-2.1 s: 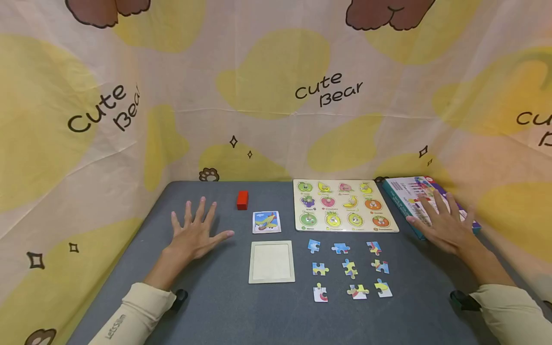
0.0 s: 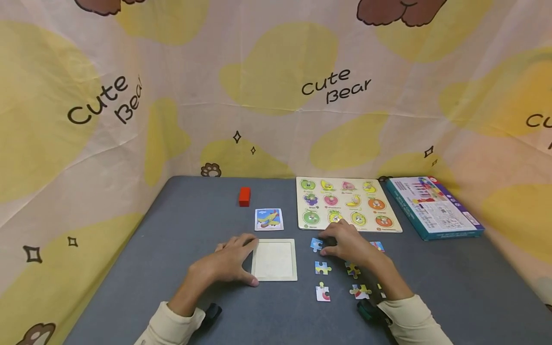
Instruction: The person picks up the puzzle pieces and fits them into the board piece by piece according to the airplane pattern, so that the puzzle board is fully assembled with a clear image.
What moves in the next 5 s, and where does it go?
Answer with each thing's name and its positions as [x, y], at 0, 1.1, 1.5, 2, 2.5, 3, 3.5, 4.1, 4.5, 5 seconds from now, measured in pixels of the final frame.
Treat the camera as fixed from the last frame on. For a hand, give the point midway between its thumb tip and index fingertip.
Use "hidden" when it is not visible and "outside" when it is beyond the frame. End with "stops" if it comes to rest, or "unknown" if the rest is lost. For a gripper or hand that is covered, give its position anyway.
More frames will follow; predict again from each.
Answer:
light blue corner jigsaw piece: [317, 244] [315, 245] [303, 247] [278, 250] [265, 250] stops
right hand: [316, 246] [316, 249] [303, 251] [279, 252] [265, 252] [262, 248] [263, 247] [286, 252] [321, 250] [341, 249]

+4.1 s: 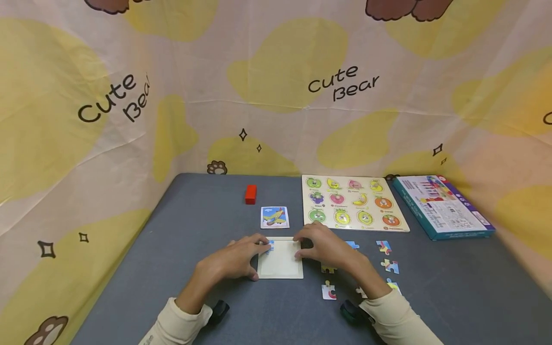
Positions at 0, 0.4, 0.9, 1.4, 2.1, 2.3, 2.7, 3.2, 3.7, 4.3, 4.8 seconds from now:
blue sky edge jigsaw piece: [352, 245] [352, 245] [349, 246] [349, 245] [343, 243] [335, 245] [311, 244] [291, 244] [280, 245] stops
right hand: [292, 250] [327, 249] [347, 248] [348, 250] [343, 248] [335, 249] [312, 248] [291, 248] [282, 248] stops

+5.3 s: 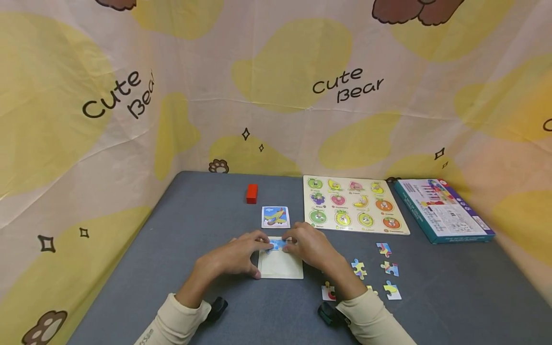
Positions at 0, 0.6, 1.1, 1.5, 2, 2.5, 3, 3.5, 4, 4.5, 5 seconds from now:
blue, red and yellow airplane tail jigsaw piece: [384, 249] [384, 249] [384, 249] [384, 249] [384, 249] [384, 249] [384, 248] [385, 248] [386, 249] [377, 248] [347, 244]
right hand: [280, 246] [281, 246] [290, 245] [313, 244] [349, 245] [375, 247] [381, 249] [384, 250] [384, 253] [374, 251] [347, 248]

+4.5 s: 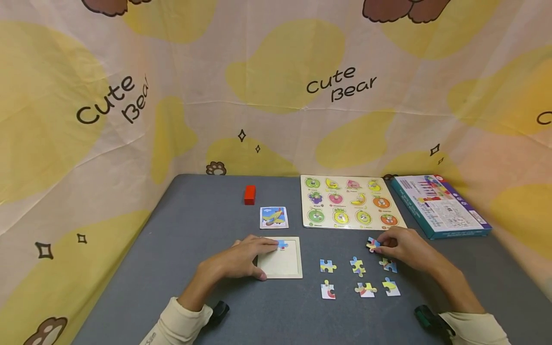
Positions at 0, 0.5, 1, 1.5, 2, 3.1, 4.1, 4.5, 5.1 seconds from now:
blue, red and yellow airplane tail jigsaw piece: [374, 245] [345, 242] [316, 241] [299, 242] [292, 246] stops
right hand: [372, 249] [345, 247] [317, 245] [299, 245] [291, 248] [287, 248] [294, 249] [313, 258] [325, 268]

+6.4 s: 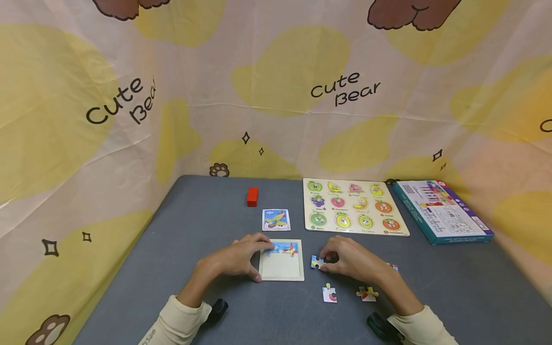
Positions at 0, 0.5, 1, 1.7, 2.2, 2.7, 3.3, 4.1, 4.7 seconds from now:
blue and yellow edge jigsaw piece: [318, 263] [297, 260] [278, 258] [271, 258] stops
right hand: [318, 266] [297, 262] [279, 260] [271, 260] [269, 259] [270, 259] [285, 258] [339, 265] [357, 273]

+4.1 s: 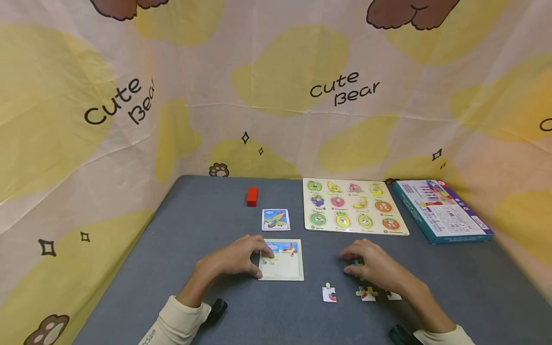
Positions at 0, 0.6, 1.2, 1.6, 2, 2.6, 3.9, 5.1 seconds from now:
yellow and blue airplane body jigsaw piece: [358, 265] [359, 269] [360, 270] [357, 268] [342, 262] [314, 258] [282, 260] [281, 260]
right hand: [338, 265] [357, 273] [359, 276] [356, 273] [341, 267] [314, 263] [281, 260] [279, 257]

